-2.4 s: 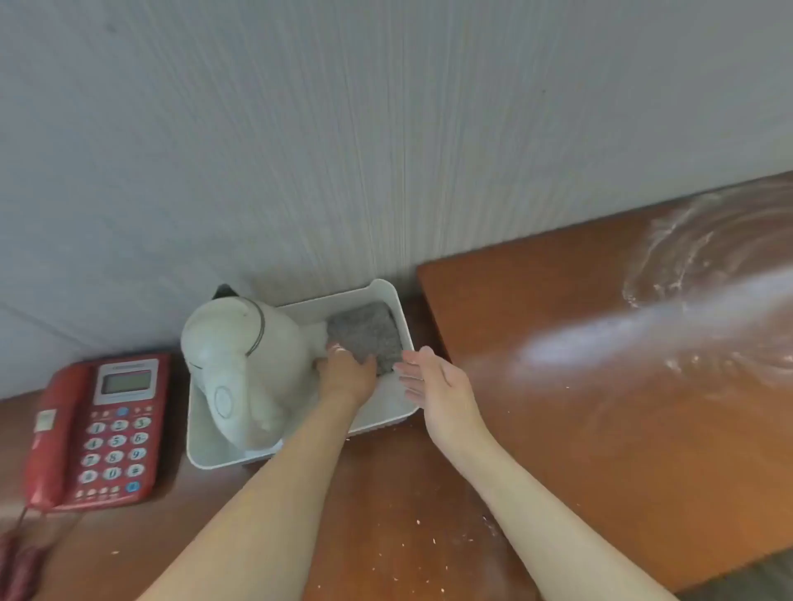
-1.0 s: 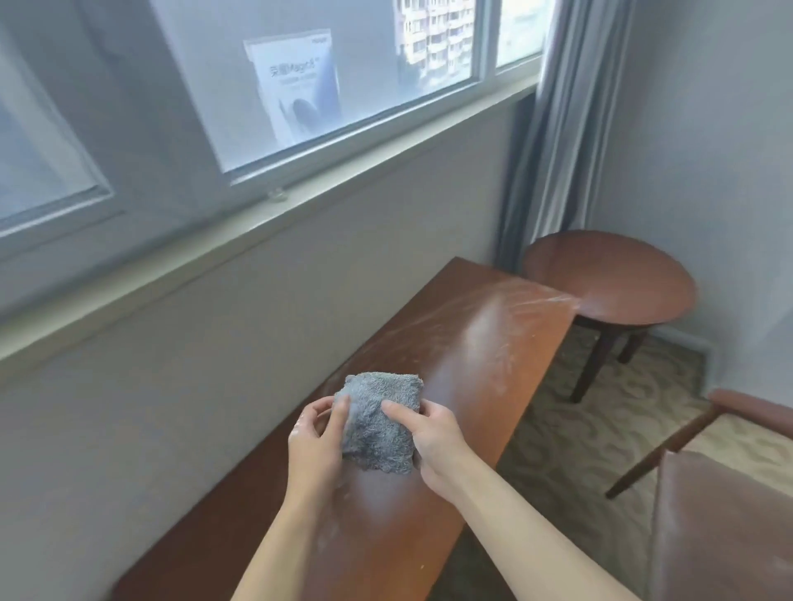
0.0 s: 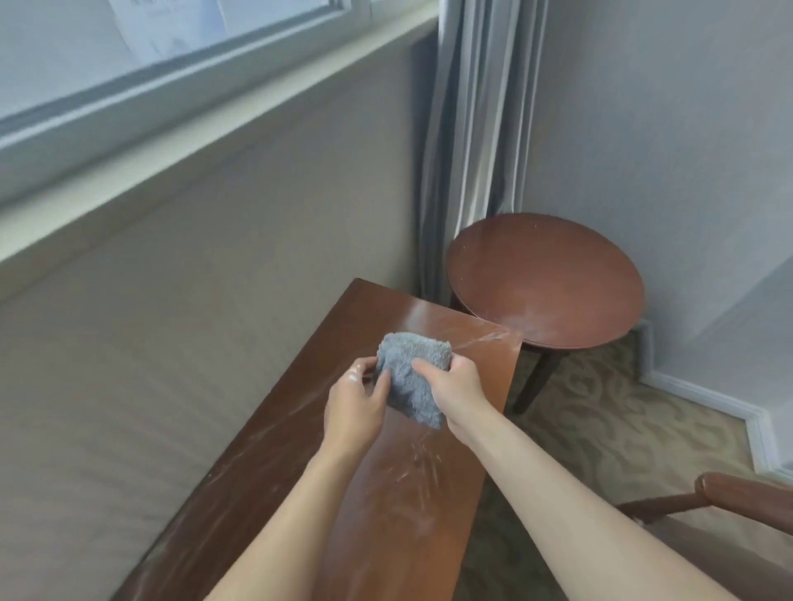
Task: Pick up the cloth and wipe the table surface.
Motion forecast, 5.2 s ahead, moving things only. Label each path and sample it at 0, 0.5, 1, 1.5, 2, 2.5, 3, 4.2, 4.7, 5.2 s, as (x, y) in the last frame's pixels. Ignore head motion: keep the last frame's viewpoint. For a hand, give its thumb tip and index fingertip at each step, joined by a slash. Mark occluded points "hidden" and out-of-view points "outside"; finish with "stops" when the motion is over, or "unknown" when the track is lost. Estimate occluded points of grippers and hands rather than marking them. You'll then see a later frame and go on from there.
grey cloth: (413, 375) (497, 320) (425, 322) (490, 323) (379, 350) (453, 338) (336, 349) (348, 381) (343, 398) (439, 367)
left hand: (386, 370)/(379, 359) (395, 341)/(375, 319) (366, 338)/(354, 319) (366, 339)/(353, 320) (355, 333)/(352, 321) (322, 365)/(323, 349) (312, 359)/(309, 344) (295, 430)/(284, 406) (294, 425)/(289, 405) (340, 424)/(322, 400)
right hand: (413, 362)/(414, 358) (485, 339)/(488, 312) (403, 329)/(412, 312) (478, 336)/(486, 313) (356, 376)/(357, 344) (437, 350)/(446, 326) (318, 373)/(315, 346) (341, 403)/(334, 372) (331, 425)/(328, 388) (434, 382)/(435, 355)

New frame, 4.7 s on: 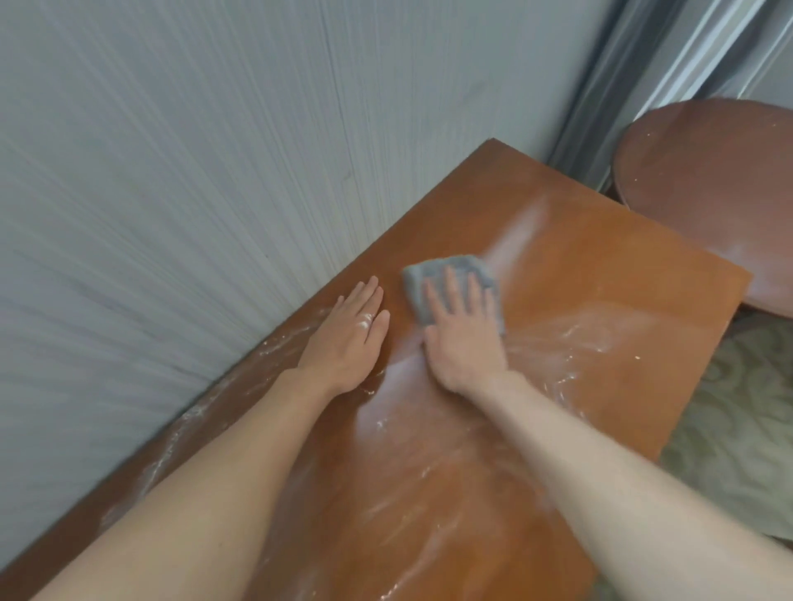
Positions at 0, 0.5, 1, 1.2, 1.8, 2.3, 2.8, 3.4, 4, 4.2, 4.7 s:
grey cloth: (454, 295) (606, 289) (482, 367) (592, 319) (444, 451) (559, 430) (621, 426) (430, 422) (308, 565) (342, 406) (256, 427)
left hand: (383, 312)/(378, 285) (448, 328)/(424, 290) (436, 322)/(423, 288) (436, 327)/(421, 290) (424, 343)/(410, 308) (376, 428)/(376, 379) (377, 423)/(376, 379) (307, 447)/(306, 396) (233, 515)/(224, 462) (231, 513)/(224, 461) (227, 511)/(225, 463)
right hand: (430, 326)/(435, 276) (595, 309)/(602, 271) (458, 407)/(452, 355) (580, 346)/(586, 302) (422, 500)/(419, 438) (532, 448)/(544, 396) (594, 443)/(608, 394) (420, 458)/(410, 404) outside/(274, 581) (340, 449)/(327, 393) (249, 482)/(232, 427)

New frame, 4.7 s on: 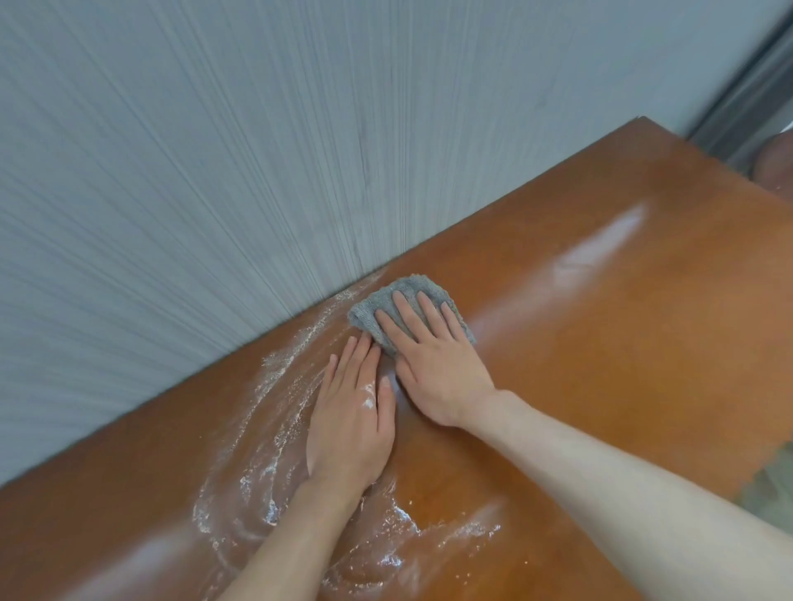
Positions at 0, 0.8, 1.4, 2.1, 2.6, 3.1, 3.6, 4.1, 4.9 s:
grey cloth: (408, 315) (421, 279) (243, 418) (241, 427) (332, 404) (473, 383) (344, 459) (283, 518) (336, 572)
left hand: (380, 375)/(372, 340) (270, 418)/(268, 380) (189, 444)/(193, 399) (186, 446)/(194, 402) (200, 448)/(191, 403) (195, 449)/(191, 402) (198, 448)/(193, 402) (211, 536)/(205, 474) outside/(228, 553)
right hand: (398, 358)/(382, 313) (400, 300)/(418, 266) (209, 466)/(217, 405) (221, 471)/(227, 413) (305, 448)/(319, 384) (443, 408)/(463, 358) (340, 517)/(340, 444) (256, 584)/(263, 497) outside/(317, 538)

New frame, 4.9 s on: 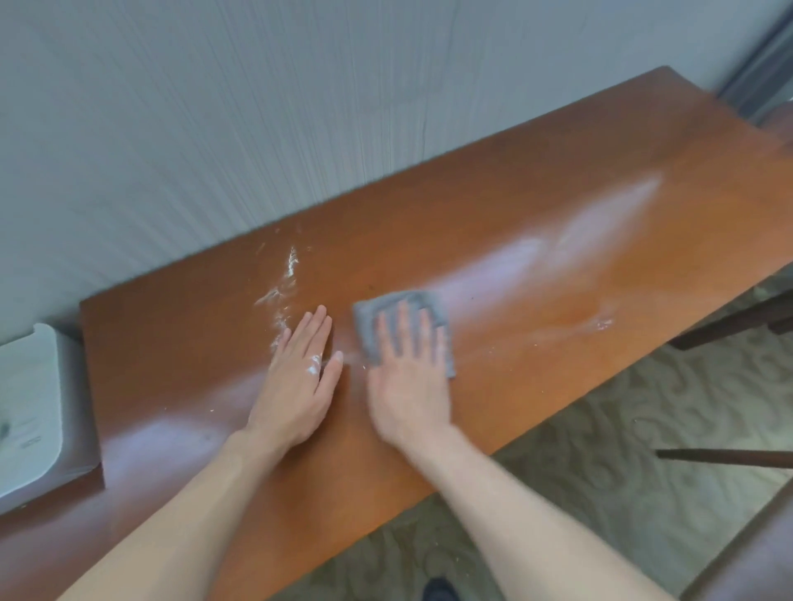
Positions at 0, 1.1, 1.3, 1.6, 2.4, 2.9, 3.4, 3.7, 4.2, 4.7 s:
grey cloth: (401, 332) (582, 273) (627, 279) (451, 306) (260, 406) (321, 239) (233, 367) (286, 233) (241, 369) (245, 446)
left hand: (337, 350)/(327, 313) (346, 355)/(329, 313) (346, 356)/(329, 313) (339, 353)/(327, 313) (221, 379)/(208, 338) (218, 378)/(215, 341) (214, 374)/(207, 339) (213, 376)/(206, 339) (200, 376)/(199, 340) (197, 377)/(204, 347)
right hand: (377, 365)/(390, 310) (592, 286)/(584, 265) (629, 297)/(639, 269) (450, 336)/(452, 288) (269, 446)/(259, 389) (321, 259)/(320, 222) (260, 393)/(222, 359) (286, 251)/(277, 221) (268, 398)/(228, 358) (278, 470)/(232, 435)

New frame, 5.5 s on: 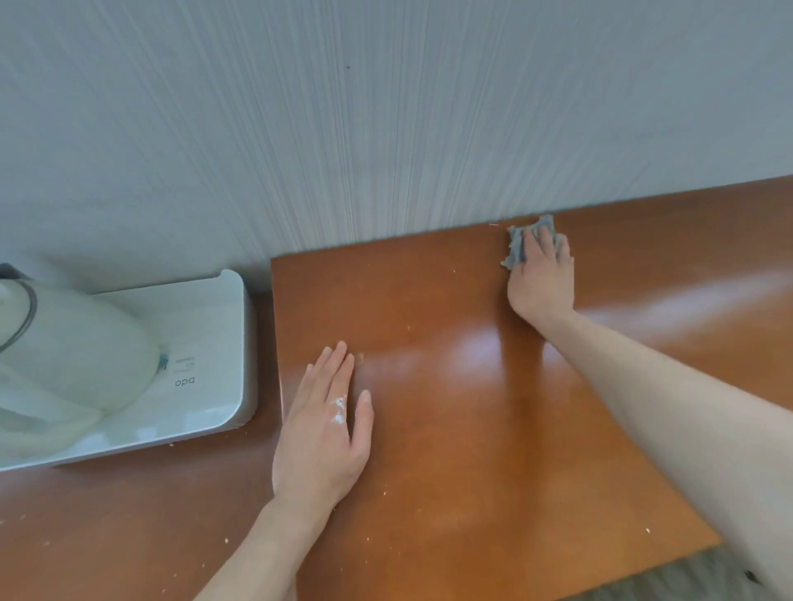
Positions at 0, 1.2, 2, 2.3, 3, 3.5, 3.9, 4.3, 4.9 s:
grey cloth: (530, 244) (364, 458) (328, 543) (385, 423) (380, 545) (442, 519) (408, 530) (648, 453) (597, 476)
left hand: (362, 392)/(347, 357) (342, 380)/(341, 351) (341, 372)/(329, 338) (350, 403)/(335, 365) (383, 467)/(360, 399) (386, 467)/(358, 398) (392, 466)/(365, 396) (392, 468)/(359, 393) (386, 464)/(350, 390)
right hand: (522, 265)/(531, 231) (373, 503)/(343, 443) (367, 591)/(317, 531) (377, 472)/(371, 406) outside/(376, 524) (444, 571)/(444, 497) (386, 600)/(405, 511) (637, 502)/(671, 438) (602, 524)/(620, 455)

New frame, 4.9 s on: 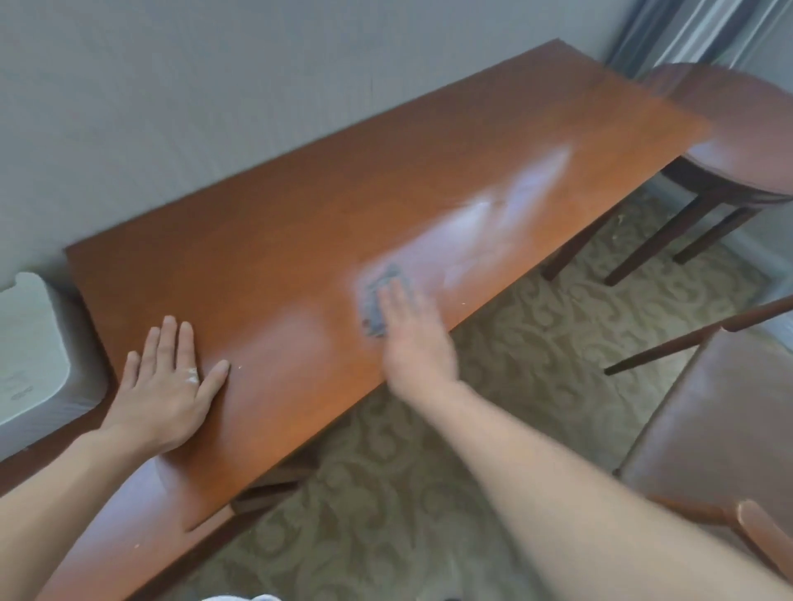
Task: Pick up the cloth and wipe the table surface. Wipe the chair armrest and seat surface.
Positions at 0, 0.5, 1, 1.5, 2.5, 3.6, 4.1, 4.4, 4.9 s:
grey cloth: (384, 300) (317, 325) (263, 385) (530, 314) outside hidden outside outside outside
left hand: (221, 359)/(181, 324) (227, 358)/(187, 321) (226, 352)/(188, 323) (531, 286)/(505, 274) outside outside/(772, 497) outside outside outside
right hand: (400, 331)/(393, 278) (334, 353)/(314, 302) (288, 400)/(266, 370) (561, 289)/(527, 295) outside outside outside outside outside

